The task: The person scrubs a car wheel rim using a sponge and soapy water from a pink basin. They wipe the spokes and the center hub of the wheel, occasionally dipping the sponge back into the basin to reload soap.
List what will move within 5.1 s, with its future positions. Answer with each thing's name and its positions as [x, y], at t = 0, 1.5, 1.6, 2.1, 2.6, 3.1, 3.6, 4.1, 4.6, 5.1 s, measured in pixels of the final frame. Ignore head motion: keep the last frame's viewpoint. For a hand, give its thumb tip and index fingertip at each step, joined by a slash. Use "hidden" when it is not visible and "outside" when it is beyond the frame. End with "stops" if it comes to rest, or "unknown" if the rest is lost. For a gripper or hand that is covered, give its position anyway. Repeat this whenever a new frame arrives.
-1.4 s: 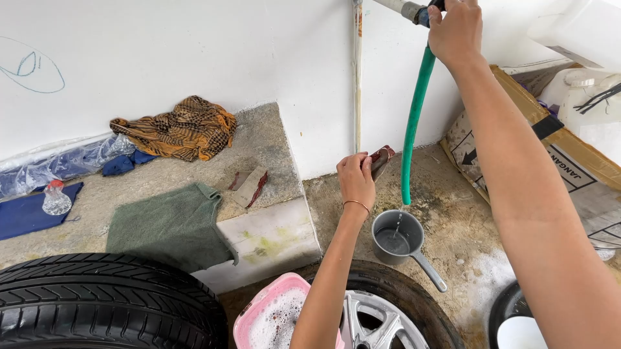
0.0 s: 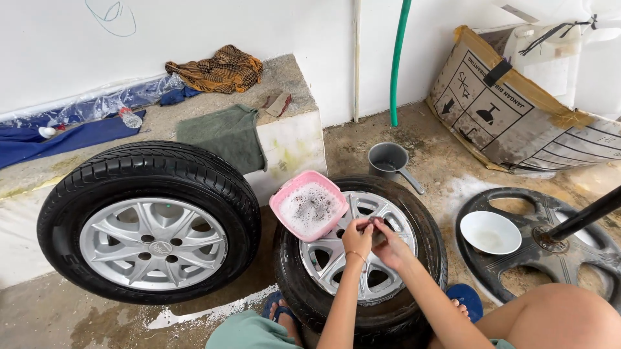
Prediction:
dark red scrubbing pad: [373, 229] [332, 180] [352, 178] [366, 216] [381, 200] [382, 198] [366, 209] [364, 222] [365, 225] [368, 217]
left hand: [372, 224]/[367, 221] [322, 228]/[300, 218] [323, 225]/[313, 213] [356, 253]/[347, 236] stops
right hand: [373, 217]/[370, 223] [333, 176]/[331, 184] [346, 176]/[347, 185] [352, 228]/[367, 206] [366, 207]/[385, 192] [363, 205]/[386, 193] [351, 228]/[363, 198] [349, 239]/[363, 217] [353, 229]/[371, 217] [349, 223]/[367, 207]

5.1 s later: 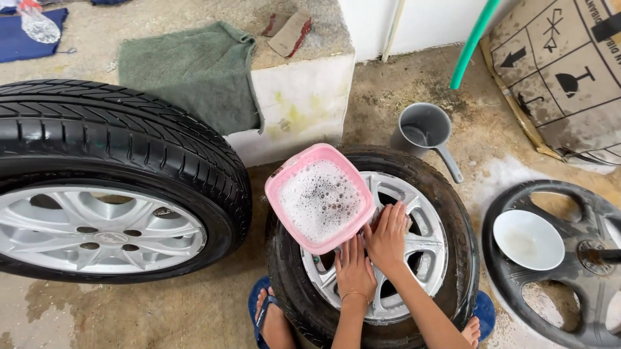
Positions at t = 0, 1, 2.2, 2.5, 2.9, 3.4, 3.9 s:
dark red scrubbing pad: [390, 219] [408, 200] [409, 198] [410, 198] [403, 206] [377, 232] [389, 239]
right hand: [365, 224]/[390, 205] [394, 189]/[421, 181] [396, 196]/[420, 187] [399, 198]/[420, 183] [393, 201]/[412, 186] [366, 234]/[374, 213] [385, 246]/[386, 222]

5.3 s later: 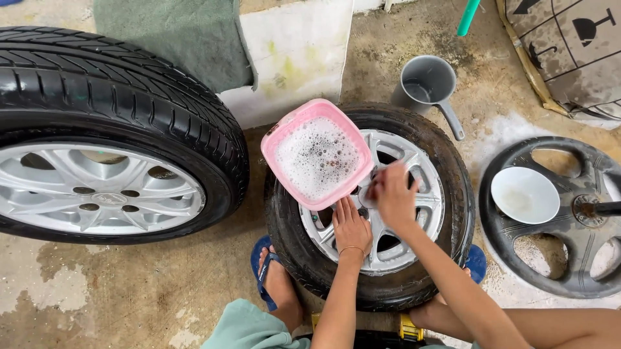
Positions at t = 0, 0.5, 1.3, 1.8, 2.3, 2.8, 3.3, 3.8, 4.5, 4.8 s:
dark red scrubbing pad: [385, 182] [398, 169] [372, 199] [386, 178] [398, 176] [375, 198] [373, 211] [367, 187] [364, 192] [372, 201]
left hand: [362, 218]/[349, 197] [362, 217]/[349, 196] [360, 217]/[349, 196] [361, 218]/[349, 197] [360, 218]/[349, 195] [362, 216]/[349, 196] [353, 216]/[354, 197] [390, 199]/[375, 175] [384, 200]/[370, 179] [391, 213]/[378, 188]
right hand: [378, 186]/[389, 167] [393, 170]/[411, 152] [367, 207]/[376, 183] [378, 182]/[397, 165] [394, 179]/[410, 163] [373, 205]/[377, 183] [393, 210]/[387, 200] [405, 209]/[414, 190] [408, 207]/[416, 191] [410, 207]/[418, 192]

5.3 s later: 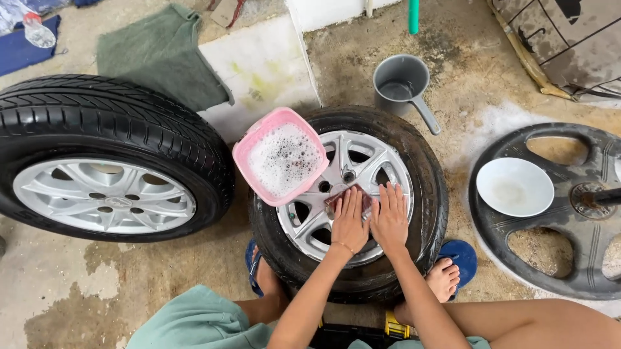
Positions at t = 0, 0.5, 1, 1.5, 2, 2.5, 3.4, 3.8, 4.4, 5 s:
dark red scrubbing pad: [348, 203] [338, 189] [336, 206] [326, 201] [330, 213] [330, 215] [337, 215] [345, 221] [337, 189] [346, 199]
left hand: [372, 218]/[360, 193] [363, 200]/[347, 179] [362, 225]/[350, 198] [352, 210]/[336, 189] [360, 221]/[339, 202] [360, 226]/[340, 204] [360, 216]/[342, 202] [366, 229]/[354, 209] [361, 196]/[346, 177] [376, 212]/[360, 188]

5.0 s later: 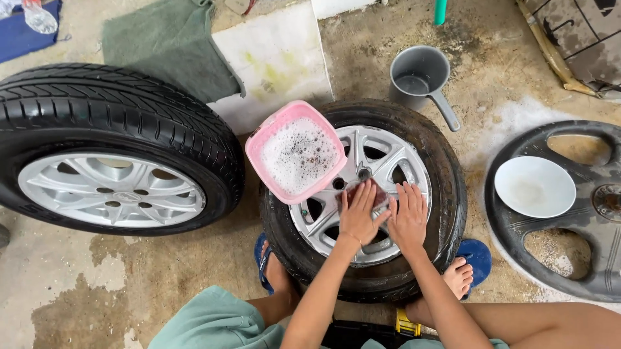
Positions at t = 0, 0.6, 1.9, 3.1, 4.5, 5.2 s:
dark red scrubbing pad: [362, 197] [366, 192] [350, 253] [382, 236] [348, 193] [353, 192]
left hand: [394, 211]/[376, 186] [399, 202]/[380, 178] [386, 269]/[361, 240] [413, 259]/[394, 229] [361, 204]/[353, 186] [321, 218]/[320, 209]
right hand: [391, 199]/[397, 186] [403, 201]/[409, 190] [397, 200]/[403, 191] [439, 197]/[417, 182] [434, 187]/[418, 188] [337, 205]/[349, 184]

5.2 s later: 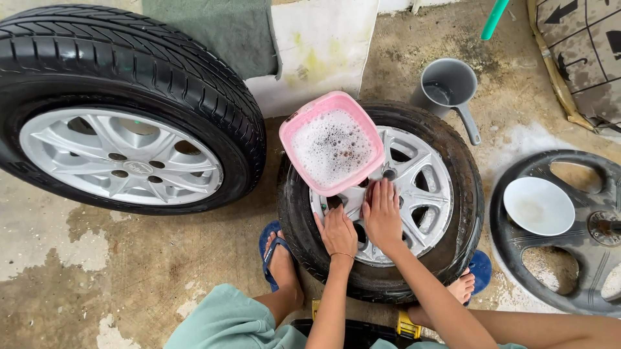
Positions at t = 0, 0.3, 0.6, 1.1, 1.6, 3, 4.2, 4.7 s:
dark red scrubbing pad: [380, 192] [381, 190] [385, 190] [370, 213] [393, 189] [407, 163] [397, 173] [389, 190]
right hand: [363, 203]/[377, 183] [357, 198]/[377, 177] [371, 195]/[386, 177] [367, 226]/[362, 205] [384, 200]/[390, 182] [384, 168]/[414, 152] [386, 187]/[392, 167] [382, 205]/[389, 189]

